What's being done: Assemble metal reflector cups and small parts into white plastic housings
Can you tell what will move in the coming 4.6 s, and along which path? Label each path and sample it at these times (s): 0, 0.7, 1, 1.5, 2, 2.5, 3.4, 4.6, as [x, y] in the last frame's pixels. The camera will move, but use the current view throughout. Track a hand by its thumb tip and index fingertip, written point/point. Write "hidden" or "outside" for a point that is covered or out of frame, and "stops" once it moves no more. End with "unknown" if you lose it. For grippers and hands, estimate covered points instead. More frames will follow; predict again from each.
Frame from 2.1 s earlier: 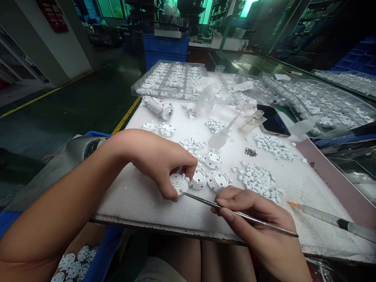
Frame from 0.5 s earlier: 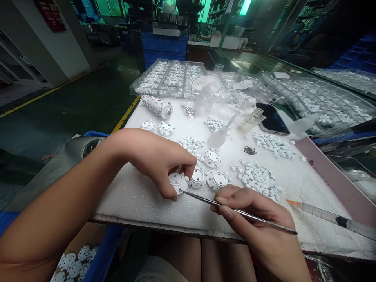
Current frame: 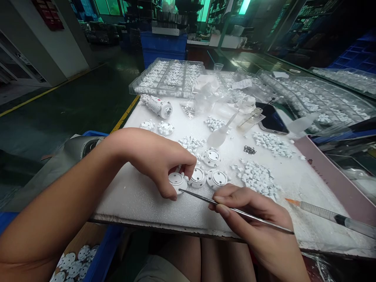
right hand: [217, 209]/[223, 212] [218, 209]/[224, 213] [217, 209]/[223, 211] [223, 205]/[231, 210] [217, 207]/[224, 212] [221, 206]/[227, 211] [216, 207]/[224, 212] [218, 203]/[224, 208]

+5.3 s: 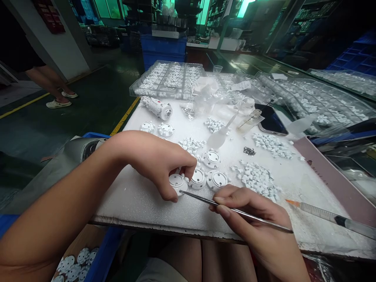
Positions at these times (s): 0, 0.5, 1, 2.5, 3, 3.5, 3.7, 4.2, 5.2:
metal tweezers: [236, 211] [241, 208] hidden [256, 175] stops
round white housing with reflector cup: [178, 184] [178, 184] [178, 184] [215, 194] [222, 193] [226, 192] [226, 192] [232, 193] [264, 198]
small white plastic part: hidden hidden hidden hidden hidden hidden [174, 147] [219, 180] [267, 189]
left hand: [177, 202]/[184, 181] [176, 199]/[184, 180] [173, 198]/[183, 181] [192, 146]/[192, 141] [185, 161]/[179, 160] [175, 152]/[173, 153] [177, 156]/[174, 155] [213, 180]/[219, 176] [273, 185]/[264, 185]
right hand: [217, 208]/[224, 211] [225, 204]/[230, 206] unknown

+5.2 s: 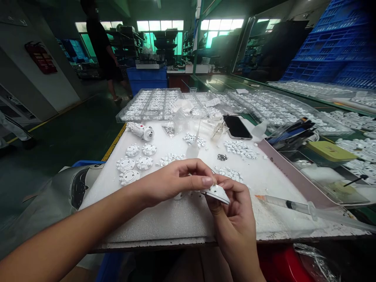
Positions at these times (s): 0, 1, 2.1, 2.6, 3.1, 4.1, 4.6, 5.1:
round white housing with reflector cup: [216, 193] [218, 191] [177, 155] [176, 153] [174, 151] [176, 155] [176, 155] [161, 139]
translucent glue bottle with long nozzle: [193, 151] [193, 151] [193, 151] [211, 130] [245, 148] [225, 173] [225, 171] [233, 141]
left hand: [216, 182]/[213, 183] [209, 196]/[216, 185] [178, 152]/[176, 151] [178, 151]/[173, 152] [172, 152]/[173, 151] [175, 154]/[174, 153] [175, 156]/[174, 153] [161, 142]/[159, 141]
right hand: [212, 193]/[220, 187] [212, 191]/[219, 183] [199, 154]/[203, 143] [202, 134]/[214, 137] [237, 142]/[255, 138] [210, 165]/[221, 175] [214, 163]/[222, 175] [229, 138]/[238, 136]

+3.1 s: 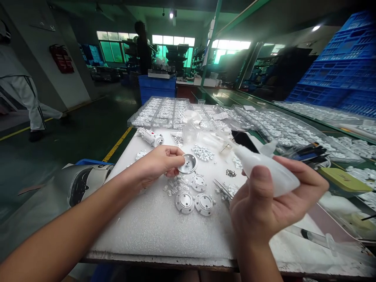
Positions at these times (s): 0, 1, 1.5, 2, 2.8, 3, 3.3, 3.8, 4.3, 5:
round white housing with reflector cup: [187, 164] [189, 168] [189, 168] [175, 150] [181, 157] [183, 164] [185, 165] [186, 165] [186, 166] [186, 168]
translucent glue bottle with long nozzle: [267, 172] [245, 195] [244, 194] [252, 163] [204, 165] stops
thin dark applicator stick: hidden hidden hidden hidden [230, 144] [231, 143] [237, 139] [209, 149] [208, 151] [243, 134]
left hand: [184, 164]/[186, 164] [188, 167]/[186, 166] [188, 168]/[187, 166] [175, 153]/[173, 151] [180, 159]/[178, 157] [183, 163]/[181, 162] [185, 165]/[183, 164] [184, 166]/[178, 166] [186, 168]/[177, 166] [185, 170]/[183, 169]
right hand: [260, 166]/[278, 164] [228, 184]/[241, 197] [232, 183]/[241, 197] [247, 159]/[255, 158] [253, 140]/[259, 133] [235, 139]/[239, 139] [239, 129]/[236, 133] [241, 136]/[234, 140] [230, 142]/[224, 143] [253, 124]/[245, 127]

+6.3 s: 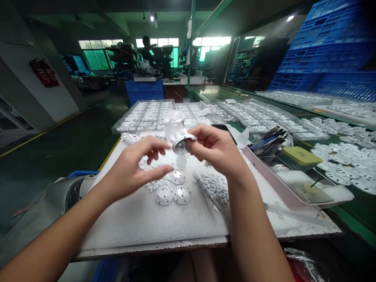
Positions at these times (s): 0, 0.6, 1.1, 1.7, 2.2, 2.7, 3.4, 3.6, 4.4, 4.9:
round white housing with reflector cup: [183, 143] [195, 133] [171, 142] [173, 149] [172, 150] [168, 148] [160, 147] [160, 148] [156, 141] [158, 145]
translucent glue bottle with long nozzle: [182, 161] [182, 161] [182, 161] hidden hidden hidden hidden hidden [180, 157] [196, 120]
left hand: [174, 170]/[175, 156] [220, 220]/[223, 224] [157, 133]/[158, 126] [174, 146]/[165, 149] [170, 147]/[164, 150] [164, 152]/[172, 145] [161, 150]/[166, 144] [162, 151]/[167, 144] [159, 140]/[157, 135] [159, 146]/[155, 143]
right hand: [185, 144]/[184, 143] [197, 132]/[196, 132] [183, 143]/[175, 140] [179, 149]/[175, 151] [178, 150]/[175, 150] [179, 152]/[173, 150] [171, 148]/[162, 146] [171, 147]/[162, 147] [177, 158]/[185, 155] [192, 125]/[196, 114]

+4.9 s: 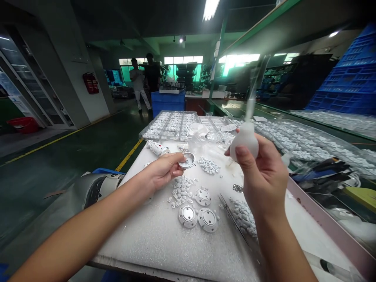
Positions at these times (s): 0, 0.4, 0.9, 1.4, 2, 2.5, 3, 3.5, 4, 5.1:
translucent glue bottle with long nozzle: [244, 144] [254, 167] [239, 167] [238, 168] [240, 168] [249, 153] [210, 172] [214, 177] stops
thin dark applicator stick: hidden hidden hidden hidden hidden hidden hidden [233, 156] [218, 154] [247, 151]
right hand: [235, 148]/[239, 136] [250, 157]/[266, 160] [231, 159]/[246, 159] [231, 160]/[245, 160] [230, 159]/[243, 159] [243, 144]/[244, 144] [203, 176]/[211, 166] [235, 147]/[238, 150] [240, 155]/[231, 155] [258, 142]/[251, 147]

